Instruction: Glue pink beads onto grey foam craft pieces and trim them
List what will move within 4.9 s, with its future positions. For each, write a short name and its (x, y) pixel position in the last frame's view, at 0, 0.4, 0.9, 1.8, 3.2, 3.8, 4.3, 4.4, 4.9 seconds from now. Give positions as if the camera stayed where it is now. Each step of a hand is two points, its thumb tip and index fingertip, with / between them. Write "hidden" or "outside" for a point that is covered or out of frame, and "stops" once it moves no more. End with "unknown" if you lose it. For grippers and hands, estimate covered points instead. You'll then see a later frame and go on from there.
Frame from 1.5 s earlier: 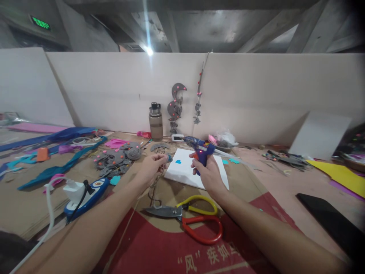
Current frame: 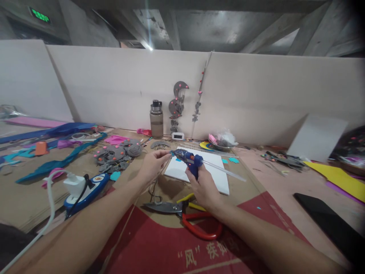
blue hot glue gun: (191, 160) (191, 160) (190, 160) (191, 160) (201, 162) stops
small grey and blue foam piece with twine: (173, 154) (173, 154) (172, 154) (172, 154) (177, 157) (183, 163) (183, 167) stops
left hand: (172, 155)/(172, 154) (173, 155)/(172, 154) (173, 156)/(171, 153) (172, 155)/(171, 154) (175, 159)/(178, 157) (178, 164)/(181, 162) (182, 167)/(184, 167) stops

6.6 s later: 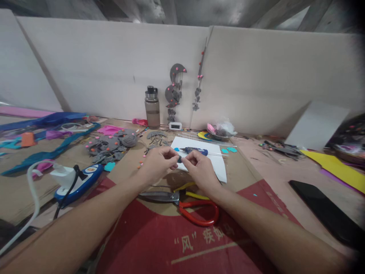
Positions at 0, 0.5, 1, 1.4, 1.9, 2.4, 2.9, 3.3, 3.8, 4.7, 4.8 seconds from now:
left hand: (178, 157)/(181, 160) (183, 160)/(184, 165) (178, 164)/(179, 168) (176, 158)/(178, 160) (182, 158)/(181, 160) (182, 158)/(181, 160) (182, 156)/(181, 159) (183, 158)/(184, 161) (183, 161)/(184, 163) (168, 157)/(166, 162) (170, 157)/(168, 163)
right hand: (184, 159)/(187, 164) (186, 159)/(186, 161) (184, 163)/(183, 165) (183, 160)/(183, 163) (183, 159)/(186, 165) (183, 159)/(187, 164) (183, 158)/(184, 156) (185, 160)/(187, 162) stops

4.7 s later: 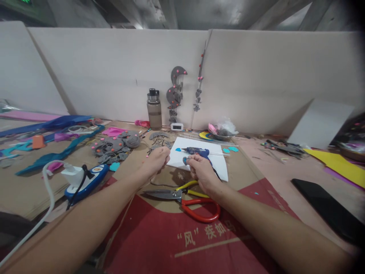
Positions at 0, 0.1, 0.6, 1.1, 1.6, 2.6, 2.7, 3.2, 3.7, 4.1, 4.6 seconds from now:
left hand: (170, 156)/(168, 161) (172, 156)/(170, 162) (182, 155)/(180, 160) (178, 154)/(175, 163) (183, 160)/(183, 163) (180, 153)/(177, 153) (178, 153)/(175, 152) (179, 154)/(175, 155) (179, 152)/(175, 151) (175, 150)/(176, 149) (177, 152)/(173, 150)

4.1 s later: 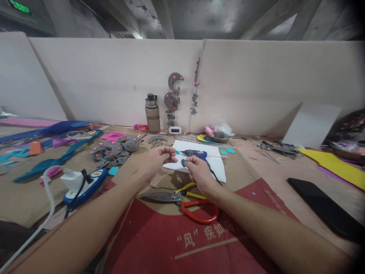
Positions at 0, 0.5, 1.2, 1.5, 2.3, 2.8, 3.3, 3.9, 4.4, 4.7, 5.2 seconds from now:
small grey and blue foam piece with twine: (184, 162) (184, 162) (184, 162) (184, 162) (183, 162) (180, 164) (179, 164) (182, 166) (171, 155) (156, 140) (155, 137)
left hand: (174, 153)/(175, 152) (175, 155)/(172, 153) (175, 157)/(173, 154) (176, 158)/(174, 156) (174, 154)/(177, 156) (182, 163)/(181, 166) (181, 162)/(180, 164) (183, 165)/(183, 166) (173, 156)/(173, 156) (157, 140)/(157, 141) (156, 137)/(153, 138)
right hand: (184, 162)/(187, 164) (184, 162)/(187, 165) (184, 162)/(187, 164) (184, 162)/(187, 164) (183, 161)/(186, 164) (182, 164)/(183, 166) (183, 163)/(183, 165) (184, 164)/(184, 168) (181, 164)/(178, 167) (170, 179)/(163, 181) (197, 149)/(194, 147)

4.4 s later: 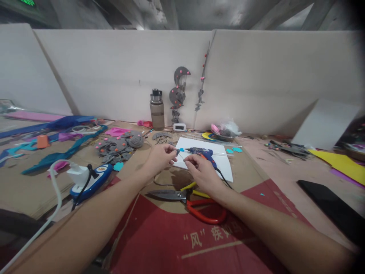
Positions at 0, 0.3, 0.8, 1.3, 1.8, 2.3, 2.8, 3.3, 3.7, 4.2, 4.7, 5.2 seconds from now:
blue hot glue gun: (204, 153) (204, 153) (204, 153) (202, 147) (195, 143) (193, 145) (193, 146) (203, 141) (204, 148) (206, 148) (211, 152) (211, 152)
small grey and blue foam piece with twine: (177, 152) (161, 136) (161, 133) (165, 136) (170, 140) (172, 141) (172, 141) (170, 141) (176, 144) (178, 146) stops
left hand: (178, 153)/(178, 153) (163, 136)/(163, 138) (162, 133)/(159, 135) (166, 136)/(164, 138) (171, 140)/(170, 142) (173, 142)/(172, 143) (173, 141)/(172, 143) (170, 141)/(169, 142) (176, 145)/(176, 145) (178, 147)/(177, 148) (180, 147)/(181, 146) (180, 150)/(179, 150)
right hand: (187, 162)/(184, 165) (177, 177)/(170, 179) (204, 147)/(201, 144) (206, 157)/(206, 157) (194, 155)/(192, 151) (193, 157)/(190, 150) (193, 158)/(190, 149) (198, 153)/(200, 147) (202, 155)/(204, 156) (208, 153)/(213, 158) (180, 153)/(187, 142) (186, 151)/(186, 152)

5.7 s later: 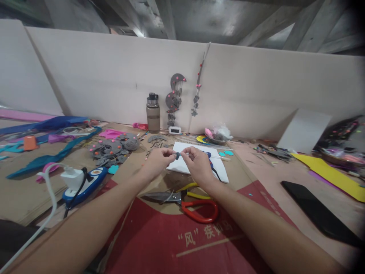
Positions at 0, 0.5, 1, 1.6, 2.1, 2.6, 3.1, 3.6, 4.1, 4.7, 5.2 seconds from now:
small grey and blue foam piece with twine: (177, 155) (177, 158) (177, 158) (179, 162) (176, 163) (173, 156) (175, 154) (176, 154) (179, 157) (175, 156) (179, 156)
left hand: (179, 157)/(178, 159) (177, 159)/(177, 162) (175, 161)/(178, 161) (176, 163)/(179, 164) (175, 166)/(176, 166) (173, 156)/(172, 158) (175, 155)/(173, 155) (176, 156)/(175, 156) (181, 157)/(180, 155) (175, 155)/(174, 156) (180, 156)/(179, 155)
right hand: (183, 153)/(182, 156) (180, 155)/(180, 157) (180, 157)/(179, 158) (181, 162)/(180, 162) (179, 162)/(178, 164) (181, 156)/(179, 160) (179, 156)/(179, 164) (179, 155)/(180, 157) (182, 157)/(181, 159) (179, 158)/(178, 157) (184, 156)/(182, 158)

